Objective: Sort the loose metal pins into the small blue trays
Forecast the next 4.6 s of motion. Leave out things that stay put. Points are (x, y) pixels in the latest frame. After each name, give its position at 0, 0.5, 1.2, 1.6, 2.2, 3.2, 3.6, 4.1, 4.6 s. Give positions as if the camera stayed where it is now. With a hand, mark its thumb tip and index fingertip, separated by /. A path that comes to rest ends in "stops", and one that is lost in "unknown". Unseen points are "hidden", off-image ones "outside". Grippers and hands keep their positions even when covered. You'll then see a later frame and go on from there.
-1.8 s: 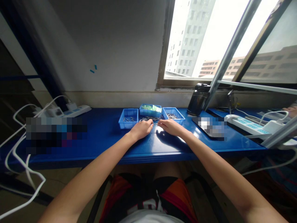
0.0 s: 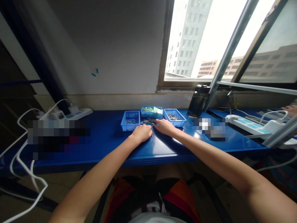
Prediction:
left hand: (152, 130)/(149, 132) (151, 130)/(150, 127) (156, 129)/(156, 128) (156, 130)/(156, 129) (155, 129)/(154, 129) (154, 130)/(153, 131) (153, 130)/(152, 129) (154, 127)/(152, 128) (156, 129)/(157, 127)
right hand: (155, 125)/(156, 124) (158, 128)/(157, 128) (158, 128)/(156, 128) (157, 129)/(157, 130) (158, 129)/(157, 130) (158, 130)/(157, 131) (159, 130)/(159, 130) (158, 128)/(158, 130) (158, 127)/(159, 131)

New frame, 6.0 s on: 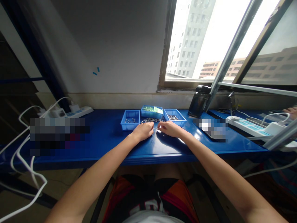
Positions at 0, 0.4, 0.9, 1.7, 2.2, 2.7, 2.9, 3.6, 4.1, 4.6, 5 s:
left hand: (153, 130)/(152, 129) (154, 128)/(152, 128) (155, 127)/(154, 127) (155, 129)/(154, 128) (156, 129)/(154, 129) (153, 129)/(152, 130) (152, 129)/(152, 129) (157, 127)/(155, 129) (158, 126)/(157, 128) (156, 122)/(155, 124) (156, 124)/(152, 129)

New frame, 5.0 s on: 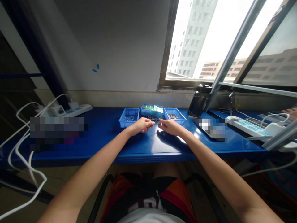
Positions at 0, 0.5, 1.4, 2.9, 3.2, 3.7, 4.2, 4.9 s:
left hand: (156, 123)/(152, 127) (157, 126)/(153, 130) (156, 126)/(158, 126) (154, 127)/(153, 127) (156, 127)/(155, 125) (154, 126)/(157, 126) (156, 128)/(156, 126) (156, 129)/(154, 129)

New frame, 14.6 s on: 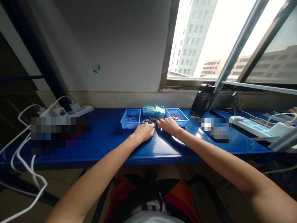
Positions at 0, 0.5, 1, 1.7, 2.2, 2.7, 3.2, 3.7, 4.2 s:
left hand: (154, 129)/(153, 129) (155, 129)/(152, 126) (155, 127)/(153, 129) (155, 127)/(154, 128) (159, 128)/(159, 127) (157, 128)/(156, 127) (156, 128)/(154, 128) (155, 127)/(154, 128) (157, 126)/(156, 126)
right hand: (162, 123)/(160, 124) (160, 124)/(158, 125) (161, 125)/(160, 125) (161, 126)/(160, 128) (159, 128)/(160, 131) (161, 124)/(159, 127) stops

